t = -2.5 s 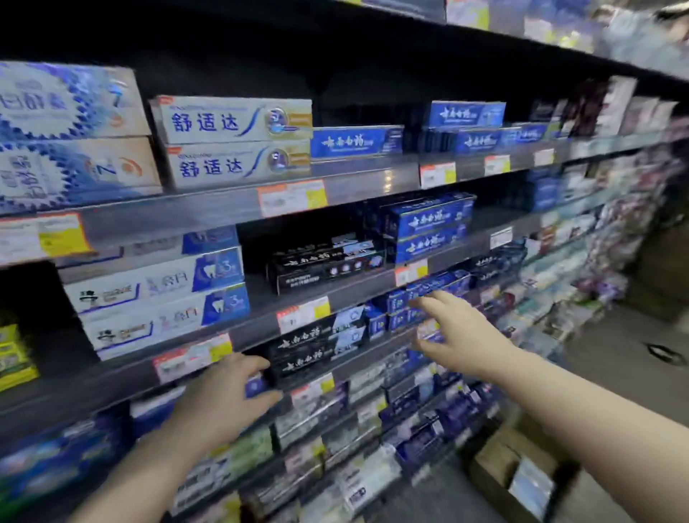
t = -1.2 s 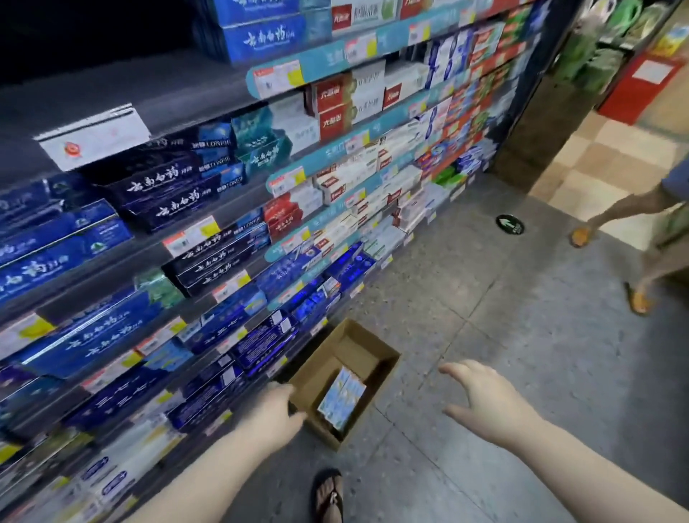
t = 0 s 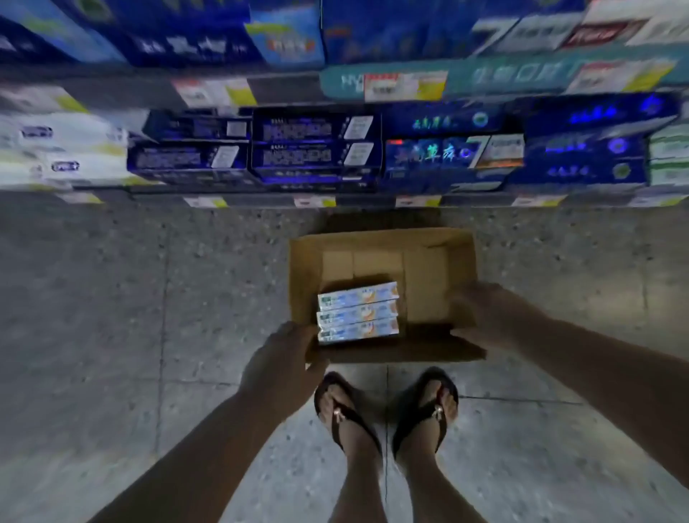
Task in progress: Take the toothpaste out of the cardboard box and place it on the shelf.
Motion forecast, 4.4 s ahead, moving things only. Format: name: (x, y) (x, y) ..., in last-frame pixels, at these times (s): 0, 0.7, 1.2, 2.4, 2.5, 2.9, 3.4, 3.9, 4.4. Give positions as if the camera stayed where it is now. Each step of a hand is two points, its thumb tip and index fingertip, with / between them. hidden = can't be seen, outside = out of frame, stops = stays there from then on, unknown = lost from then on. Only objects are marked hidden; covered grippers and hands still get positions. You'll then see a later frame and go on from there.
light blue Darlie toothpaste box: (357, 295) (357, 295) (355, 293) (400, 261) (403, 258) (384, 192) hidden hidden hidden
light blue Darlie toothpaste box: (357, 314) (357, 314) (361, 313) (362, 318) (360, 327) (267, 346) hidden hidden hidden
left hand: (328, 352)/(322, 324) (335, 329)/(333, 308) (337, 321)/(335, 302) (334, 334)/(337, 308) (327, 345)/(328, 315) (167, 464)/(179, 367) unknown
right hand: (445, 330)/(442, 294) (385, 303)/(376, 275) (384, 297)/(371, 270) (432, 279)/(431, 251) (439, 276)/(436, 246) (465, 245)/(468, 166) unknown

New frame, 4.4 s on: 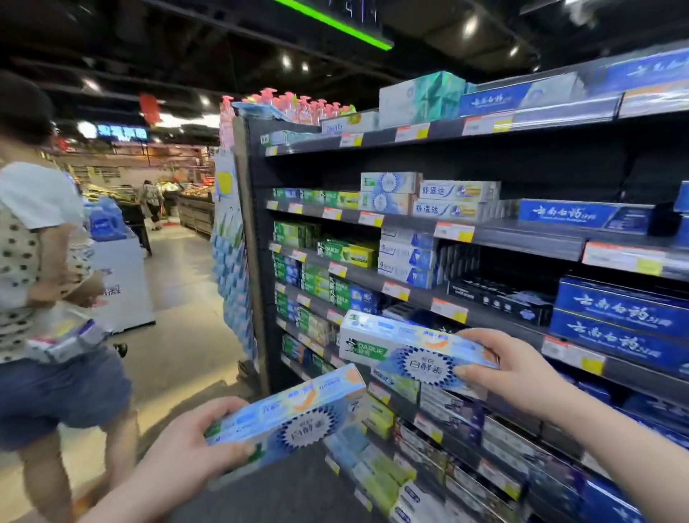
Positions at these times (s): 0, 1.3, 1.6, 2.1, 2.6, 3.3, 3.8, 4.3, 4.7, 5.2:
light blue Darlie toothpaste box: (418, 352) (373, 197) (373, 199) (378, 200) stops
light blue Darlie toothpaste box: (289, 423) (323, 236) (330, 233) (341, 234) (344, 233) (343, 233) (344, 228) (344, 201) (382, 176) (391, 185)
left hand: (245, 457)/(259, 401) (307, 238)/(316, 231) (313, 232)/(326, 227) (324, 232)/(336, 229) (329, 232)/(341, 225) (327, 233)/(339, 226) (327, 229)/(339, 222) (326, 204)/(340, 196) (366, 176)/(374, 167) (377, 177)/(385, 172)
right hand: (450, 365)/(451, 328) (389, 197)/(397, 184) (391, 197)/(400, 186) (396, 195)/(405, 184) (398, 192)/(408, 183) (397, 196)/(406, 190) (398, 199)/(406, 191) (398, 190)/(407, 177) (413, 191)/(423, 175) (417, 197)/(428, 182)

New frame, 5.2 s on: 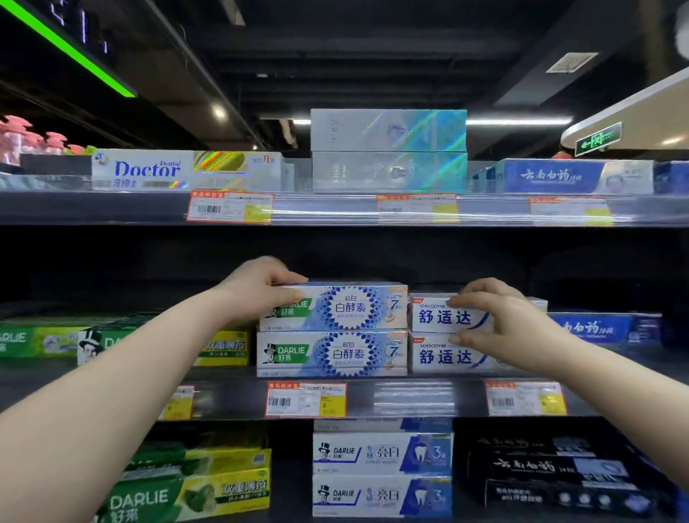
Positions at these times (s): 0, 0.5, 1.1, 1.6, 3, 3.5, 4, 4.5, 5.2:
left hand: (303, 291)/(309, 278) (302, 296)/(298, 263) (382, 481)/(373, 434) outside outside outside outside outside outside
right hand: (445, 337)/(441, 301) (432, 326)/(425, 290) (526, 496)/(522, 422) unknown

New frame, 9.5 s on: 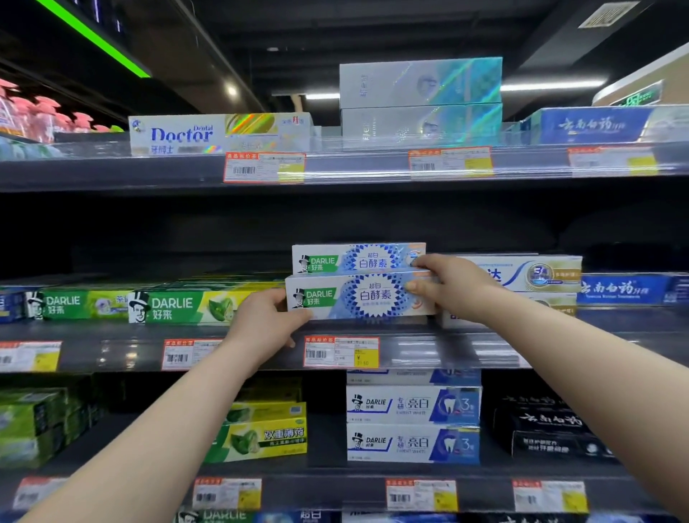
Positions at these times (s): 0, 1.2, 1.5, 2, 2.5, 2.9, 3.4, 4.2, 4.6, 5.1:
light blue Darlie toothpaste box: (358, 258) (358, 258) (358, 258) (361, 266) (362, 264) (366, 269) (367, 268) (364, 268) (368, 261) (368, 261)
light blue Darlie toothpaste box: (361, 294) (362, 309) (362, 309) (363, 312) (363, 312) (363, 312) (365, 312) (363, 313) (368, 304) (368, 304)
left hand: (312, 305)/(312, 300) (310, 324)/(313, 303) (302, 321)/(303, 296) (321, 260)/(289, 227) (316, 258)/(287, 231) (318, 287)/(307, 271) (314, 287)/(305, 284) (310, 290)/(305, 284) (310, 291)/(303, 286) (296, 302)/(272, 267)
right hand: (403, 279)/(411, 256) (417, 308)/(418, 279) (416, 300)/(422, 272) (401, 259)/(411, 222) (404, 246)/(417, 222) (408, 276)/(427, 230) (412, 284)/(421, 263) (415, 288)/(417, 269) (414, 287)/(416, 267) (420, 289)/(437, 247)

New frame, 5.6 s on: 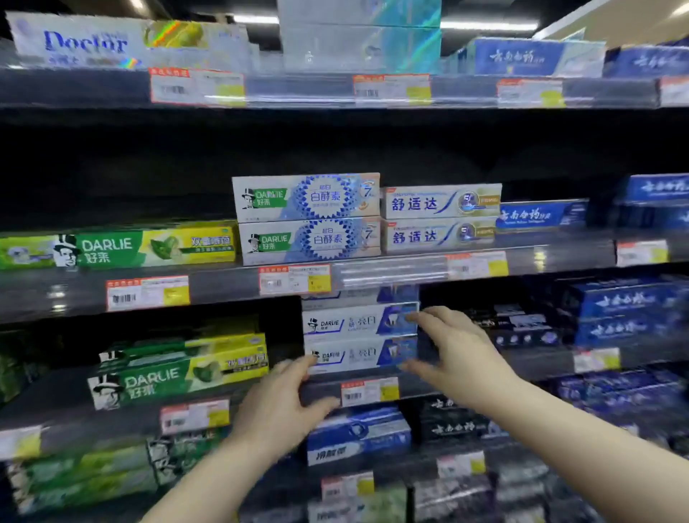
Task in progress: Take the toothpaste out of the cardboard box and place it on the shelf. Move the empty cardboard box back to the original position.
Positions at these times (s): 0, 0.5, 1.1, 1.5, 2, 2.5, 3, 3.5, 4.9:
left hand: (340, 392)/(319, 348) outside outside outside outside outside outside outside outside
right hand: (397, 357)/(401, 305) outside outside outside outside outside outside outside unknown

